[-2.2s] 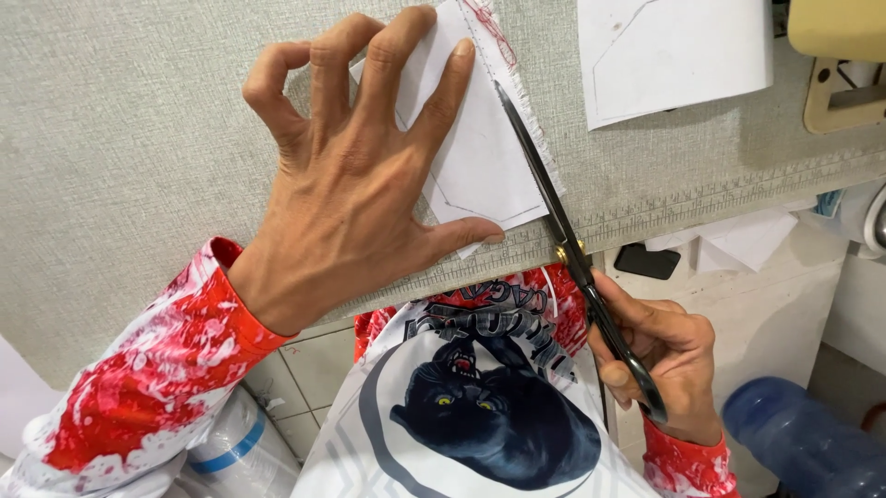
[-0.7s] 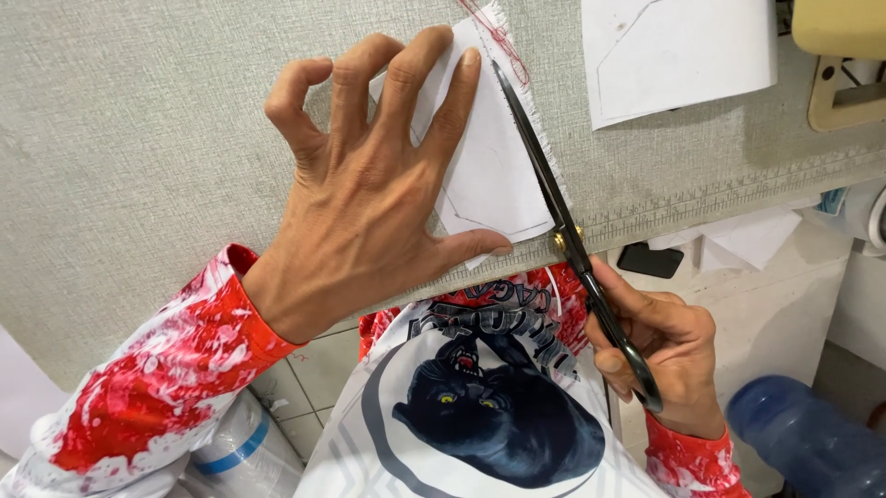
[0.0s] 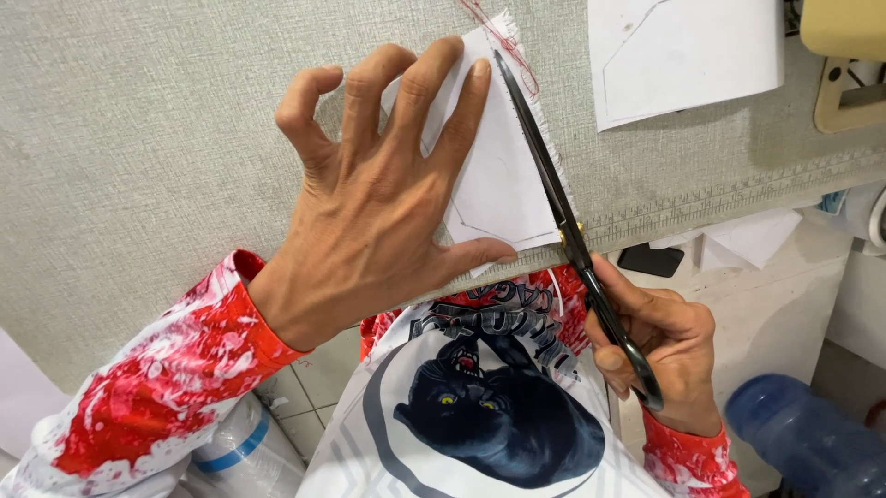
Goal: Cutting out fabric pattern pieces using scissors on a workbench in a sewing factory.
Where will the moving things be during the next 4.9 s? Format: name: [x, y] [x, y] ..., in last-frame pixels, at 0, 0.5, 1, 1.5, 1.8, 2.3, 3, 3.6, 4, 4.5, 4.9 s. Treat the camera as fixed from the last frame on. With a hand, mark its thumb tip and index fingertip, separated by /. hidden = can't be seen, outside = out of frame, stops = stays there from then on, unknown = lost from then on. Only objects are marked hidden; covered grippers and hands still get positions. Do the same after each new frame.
black tailor's scissors: [570, 232] [570, 229] [567, 225] [571, 227] [589, 228] [603, 233] [607, 221] [606, 234] [603, 238] hidden hidden
narrow white pattern piece: [491, 159] [493, 164] [494, 172] [443, 186] [443, 186] [443, 186] [443, 186] [443, 186] [369, 200] outside outside
frayed white offcut strip: hidden hidden hidden [540, 125] [540, 125] [540, 125] [540, 125] [249, 48] outside stops
red thread: [507, 47] [507, 47] [507, 47] [507, 47] [487, 20] outside outside stops
left hand: [537, 259]/[467, 73] [527, 267]/[473, 79] [529, 272]/[478, 86] [458, 96]/[423, 22] outside outside outside [140, 20]/[137, 19] [364, 249]/[308, 77] outside unknown
right hand: [597, 361]/[603, 262] [598, 356]/[601, 257] [598, 352]/[601, 252] [598, 351]/[603, 252] [584, 325]/[610, 242] [576, 323]/[606, 239] [592, 296]/[618, 231] [605, 340]/[608, 229] [604, 341]/[612, 242] outside outside

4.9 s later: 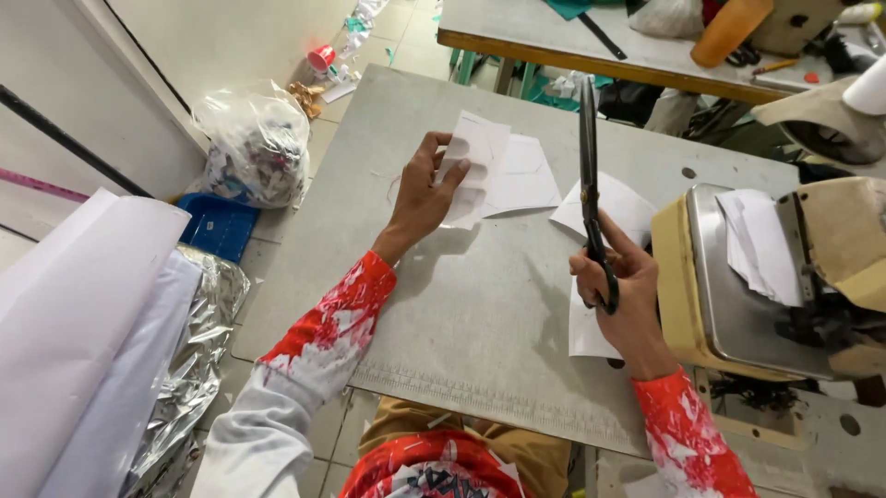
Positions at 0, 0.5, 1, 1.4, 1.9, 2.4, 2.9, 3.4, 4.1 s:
black tailor's scissors: [590, 201] [588, 210] [590, 215] [558, 223] stops
narrow white pattern piece: [471, 169] [485, 215] [501, 231] [509, 228] [506, 232] [507, 237] [508, 242] stops
left hand: [463, 159]/[461, 139] [481, 195]/[501, 177] [496, 211]/[510, 197] [500, 217]/[521, 210] [497, 217]/[516, 216] [504, 228]/[519, 225] [506, 234]/[519, 231] stops
right hand: [574, 257]/[593, 208] [594, 262]/[589, 227] [569, 265]/[579, 230] [550, 273]/[558, 241] [554, 269]/[557, 242] [553, 268]/[555, 236] [557, 270]/[552, 248] [556, 271]/[553, 241] [552, 271]/[551, 240]

